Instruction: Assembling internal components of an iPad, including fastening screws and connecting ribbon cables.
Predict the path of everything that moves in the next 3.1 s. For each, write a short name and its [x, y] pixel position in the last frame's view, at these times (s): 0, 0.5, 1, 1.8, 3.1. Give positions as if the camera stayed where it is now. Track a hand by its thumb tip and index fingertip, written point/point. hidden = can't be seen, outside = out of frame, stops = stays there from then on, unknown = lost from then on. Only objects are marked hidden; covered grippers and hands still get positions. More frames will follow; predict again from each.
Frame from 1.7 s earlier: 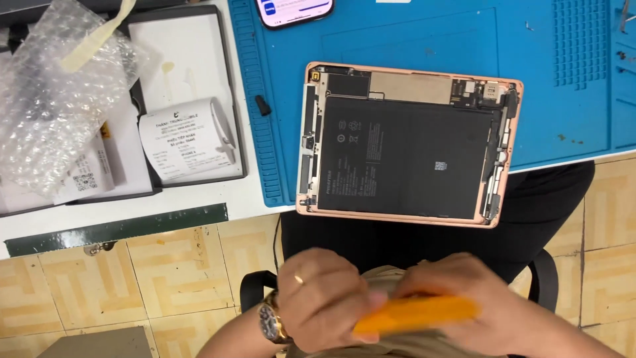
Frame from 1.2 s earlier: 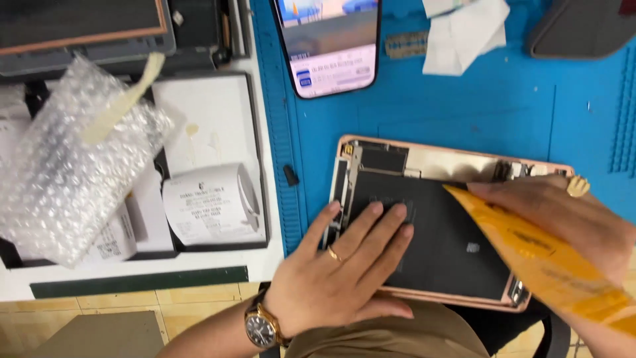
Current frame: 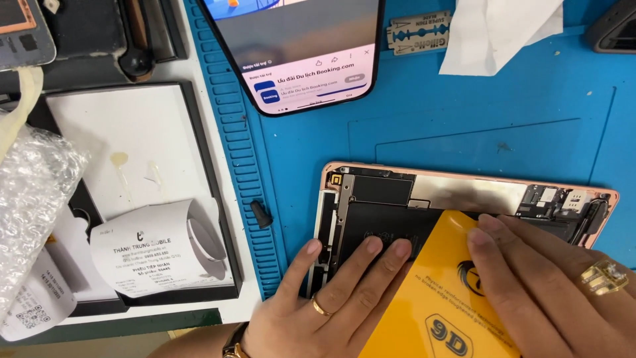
yellow plastic 9D card: [447, 303] [440, 305] [418, 299] stops
opened rose-gold iPad housing: [462, 268] [462, 268] [462, 268] [462, 268] [459, 256]
left hand: [400, 315]/[411, 270] [402, 321]/[412, 271] [378, 290]/[406, 263] [392, 317]/[400, 269] outside/[350, 355]
right hand: outside/[471, 234] [437, 356]/[465, 239] [446, 269]/[454, 245] [460, 254]/[462, 235] [462, 244]/[460, 230]

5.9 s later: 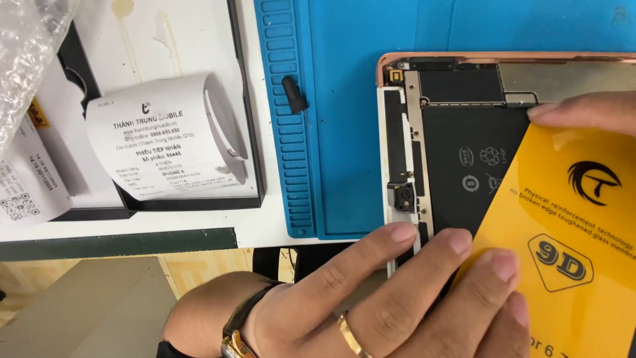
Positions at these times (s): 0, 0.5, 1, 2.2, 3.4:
yellow plastic 9D card: [564, 244] [585, 241] outside outside [406, 287]
opened rose-gold iPad housing: [586, 194] [600, 194] [552, 315] [584, 324] [444, 304]
left hand: [517, 329]/[511, 305] [536, 334]/[526, 303] outside [388, 347]/[361, 333] [380, 300]/[402, 273]

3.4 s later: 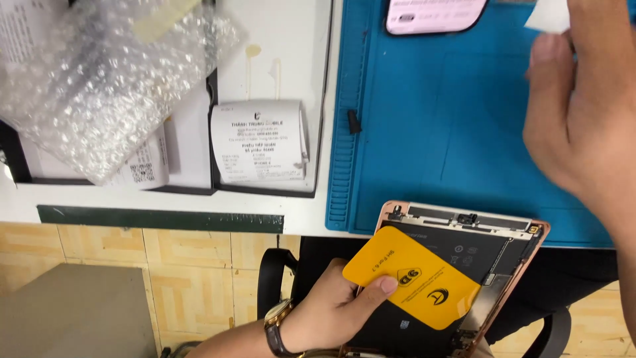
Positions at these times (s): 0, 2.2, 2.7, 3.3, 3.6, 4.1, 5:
yellow plastic 9D card: [413, 277] [474, 216] [473, 216] [488, 217] [491, 211] [487, 214] [487, 213]
opened rose-gold iPad housing: [442, 290] [524, 200] [527, 220] [502, 201] [488, 187] [480, 187] [495, 220]
yellow precision screwdriver: hidden hidden outside [545, 158] [520, 139] [523, 154] [501, 141]
left hand: [395, 282]/[409, 271] [498, 278]/[482, 184] [502, 294]/[483, 190] [498, 271]/[477, 181] [492, 254]/[473, 176] [486, 250]/[468, 176] [480, 249]/[459, 197]

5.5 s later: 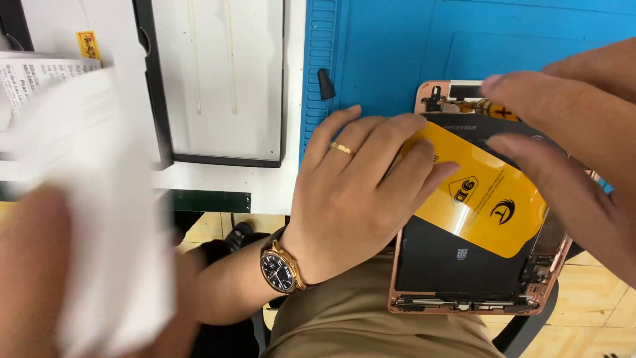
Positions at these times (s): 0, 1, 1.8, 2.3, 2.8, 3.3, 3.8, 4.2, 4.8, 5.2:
opened rose-gold iPad housing: [487, 201] [507, 187] [502, 171] [495, 167] [489, 178] [502, 201] [503, 204] [516, 185] [513, 184] [508, 185]
yellow precision screwdriver: [503, 111] [573, 37] [557, 107] [549, 143] [520, 134] [509, 123] [497, 110] [528, 135] [537, 139] [535, 139]
left hand: [457, 161]/[420, 155] [458, 121]/outside [440, 94]/[442, 11] [416, 48]/[417, 45] [425, 38]/[407, 91] [448, 114]/[432, 16] [428, 103]/[426, 22] [443, 95]/[432, 11] [469, 144]/[426, 67] [460, 150]/[411, 108]
right hand: [521, 131]/[505, 100] [589, 32]/[592, 14] unknown

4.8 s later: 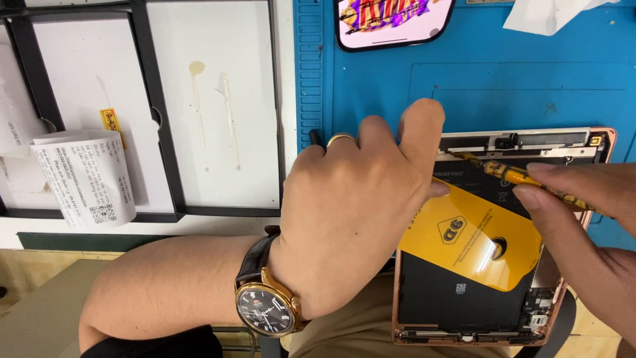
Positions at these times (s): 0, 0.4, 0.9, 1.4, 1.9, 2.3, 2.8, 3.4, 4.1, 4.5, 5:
opened rose-gold iPad housing: [490, 239] [486, 239] [480, 243] [475, 247] [485, 240] [490, 238] [495, 239] [487, 235] [485, 243] [485, 250] [486, 250]
yellow precision screwdriver: [525, 179] [523, 178] [494, 171] [475, 155] [477, 165] [511, 174] [561, 112] [568, 193] [539, 179] [530, 170] [530, 171]
left hand: [454, 190]/[399, 138] [447, 195]/[389, 171] [432, 164]/[387, 177] [437, 172]/[385, 184] [438, 191]/[384, 186] [453, 185]/[411, 129] [456, 197]/[459, 74] [454, 200]/[460, 83] [454, 202]/[454, 80] [454, 203]/[450, 97] [453, 203]/[453, 91]
right hand: [531, 209]/[536, 169] [531, 212]/[536, 169] [529, 222]/[504, 171] [503, 219]/[480, 161] [520, 221]/[493, 171] [544, 231]/[514, 184] [549, 111]/[564, 91] [570, 218]/[578, 182] [559, 221]/[558, 171] [547, 217]/[542, 165] [546, 217]/[547, 159]

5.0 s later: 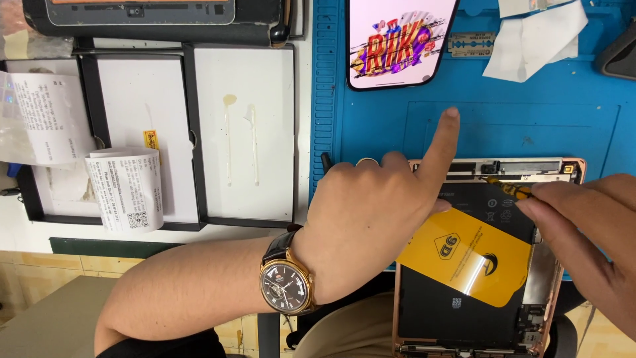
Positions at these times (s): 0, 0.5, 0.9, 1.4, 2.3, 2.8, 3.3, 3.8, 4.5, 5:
yellow precision screwdriver: [521, 193] [522, 192] [524, 194] [502, 186] [566, 164] [549, 148] [574, 185] [591, 210] [577, 203] [578, 207]
left hand: [452, 218]/[449, 122] [451, 220]/[442, 125] [451, 215]/[415, 171] [450, 211]/[416, 169] [443, 200]/[443, 142] [450, 199]/[460, 132] [450, 214]/[455, 135] [452, 219]/[458, 130] [457, 221]/[460, 130] [456, 222]/[460, 132]
right hand: [537, 235]/[535, 183] [536, 231]/[537, 183] [538, 235]/[540, 186] [531, 237]/[505, 189] [583, 175]/[579, 157] [548, 144]/[548, 135] unknown

